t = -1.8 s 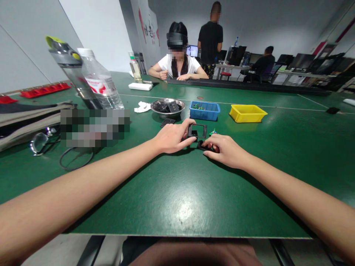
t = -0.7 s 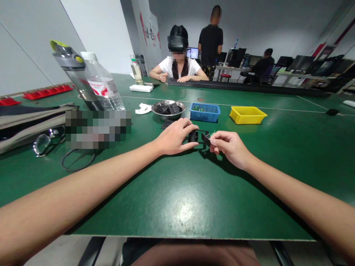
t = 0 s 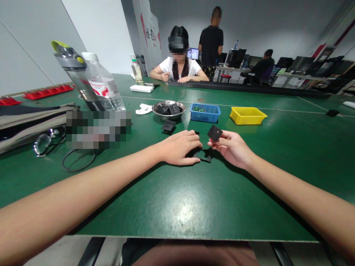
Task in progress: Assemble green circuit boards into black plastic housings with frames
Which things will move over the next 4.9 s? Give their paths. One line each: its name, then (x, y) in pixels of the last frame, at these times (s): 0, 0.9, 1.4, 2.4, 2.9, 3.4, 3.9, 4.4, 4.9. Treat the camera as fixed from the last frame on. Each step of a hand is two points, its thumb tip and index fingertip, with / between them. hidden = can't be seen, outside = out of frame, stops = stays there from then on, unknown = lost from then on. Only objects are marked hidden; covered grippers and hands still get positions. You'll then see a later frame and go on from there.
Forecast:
black square cover plate: (215, 134) (208, 141) (204, 139) (204, 138) (203, 137) stops
left hand: (200, 161)/(201, 151) (204, 146)/(206, 132) (201, 146)/(200, 135) (202, 145)/(200, 133) (203, 144)/(200, 133) (202, 144)/(199, 133) (202, 143)/(200, 132) (199, 142)/(199, 131) (199, 142)/(198, 132)
right hand: (213, 139)/(213, 138) (208, 146)/(206, 146) (210, 139)/(209, 139) (204, 144)/(211, 149) (205, 144)/(209, 145) (205, 144)/(209, 147) (206, 143)/(209, 146) (208, 140)/(210, 143) (207, 140)/(210, 144)

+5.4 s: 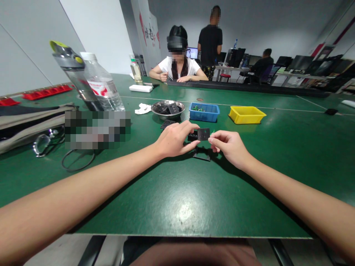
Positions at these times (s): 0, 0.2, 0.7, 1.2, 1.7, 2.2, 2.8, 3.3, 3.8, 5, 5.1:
black square cover plate: (204, 134) (203, 135) (204, 135) (203, 135) (204, 134) (204, 135) (206, 137) (204, 139) (205, 141) (217, 128) (217, 129)
left hand: (198, 141)/(197, 131) (198, 141)/(197, 131) (198, 141)/(197, 131) (198, 141)/(198, 131) (198, 141)/(198, 131) (198, 141)/(198, 131) (194, 143)/(195, 133) (194, 144)/(193, 135) (194, 149)/(192, 140) stops
right hand: (206, 140)/(210, 143) (206, 140)/(210, 143) (206, 141)/(210, 144) (205, 141)/(209, 144) (206, 141)/(208, 143) (205, 142)/(207, 141) (208, 144)/(210, 144) (206, 144)/(208, 146) (210, 143)/(212, 146) (220, 132)/(220, 131) (221, 133)/(220, 132)

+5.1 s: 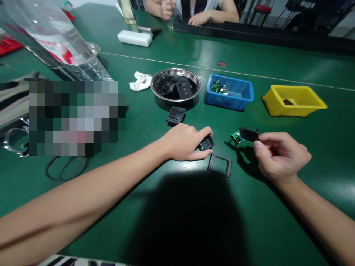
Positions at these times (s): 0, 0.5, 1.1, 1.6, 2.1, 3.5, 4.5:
black rectangular plastic frame: (220, 166) (220, 166) (220, 166) (220, 166) (220, 166) (220, 134) (215, 146)
black square cover plate: (249, 135) (240, 141) (226, 137) (225, 140) (221, 139) (236, 125) (221, 146)
black box-shaped plastic housing: (205, 143) (208, 141) (207, 138) (208, 139) (202, 136) (203, 121) (203, 121)
left hand: (211, 151)/(208, 136) (209, 146)/(208, 136) (210, 144)/(211, 135) (208, 143)/(216, 131) (203, 143)/(212, 130) (209, 151)/(217, 143) (214, 150)/(213, 145)
right hand: (254, 142)/(255, 142) (244, 145)/(251, 150) (231, 142)/(231, 145) (230, 145)/(229, 147) (226, 143)/(226, 144) (239, 131)/(238, 133) (226, 147)/(223, 149)

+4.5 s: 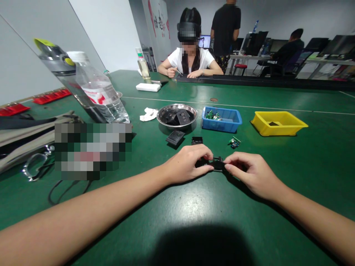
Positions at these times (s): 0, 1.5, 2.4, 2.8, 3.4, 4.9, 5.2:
black square cover plate: (220, 165) (217, 156) (223, 155) stops
left hand: (214, 170)/(212, 164) (216, 159)/(211, 156) (219, 164)/(215, 151) (218, 165)/(219, 149) (219, 165)/(220, 149) (221, 167)/(221, 156) (220, 168)/(220, 156)
right hand: (225, 166)/(223, 169) (224, 169)/(221, 152) stops

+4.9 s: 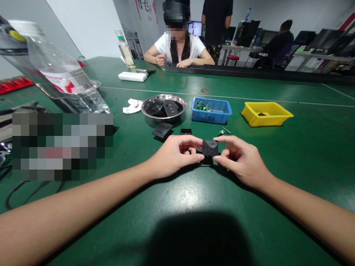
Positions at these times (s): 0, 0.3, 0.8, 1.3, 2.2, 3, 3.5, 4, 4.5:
black square cover plate: (210, 149) (209, 148) (210, 149) (210, 149) (209, 163) (210, 157) (209, 152) (209, 151) (205, 159)
left hand: (208, 159)/(209, 148) (207, 160)/(208, 148) (208, 159)/(207, 149) (206, 158)/(208, 151) (208, 164)/(201, 165) (210, 168)/(208, 151) (209, 163)/(207, 148) (207, 160)/(207, 146) (201, 159)/(203, 154)
right hand: (213, 159)/(211, 142) (213, 159)/(211, 142) (213, 159)/(211, 143) (213, 160)/(210, 143) (208, 174)/(205, 155) (214, 169)/(207, 152) (214, 163)/(208, 148) (215, 162)/(212, 147) (215, 158)/(212, 158)

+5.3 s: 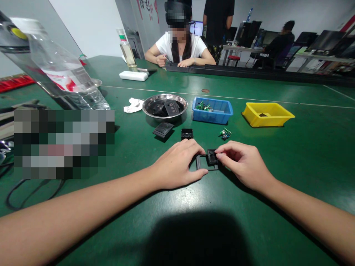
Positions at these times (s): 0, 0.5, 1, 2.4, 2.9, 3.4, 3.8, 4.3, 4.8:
black rectangular plastic frame: (207, 163) (208, 166) (208, 165) (210, 152) (212, 153) (209, 158) (207, 161) (206, 161) (206, 169)
black square cover plate: (212, 157) (209, 146) stops
left hand: (206, 172)/(204, 158) (207, 178)/(205, 162) (207, 174)/(206, 159) (204, 153)/(195, 164) (203, 162)/(197, 164) (205, 168)/(198, 168) (206, 169)/(198, 169) (201, 164)/(199, 165) (203, 160)/(200, 171)
right hand: (217, 156)/(214, 157) (218, 151)/(214, 146) (215, 158)/(212, 158) (214, 163)/(213, 143) (214, 164)/(214, 145) (213, 172)/(209, 152) (212, 174)/(206, 153) (213, 173)/(206, 151) (214, 177)/(203, 155)

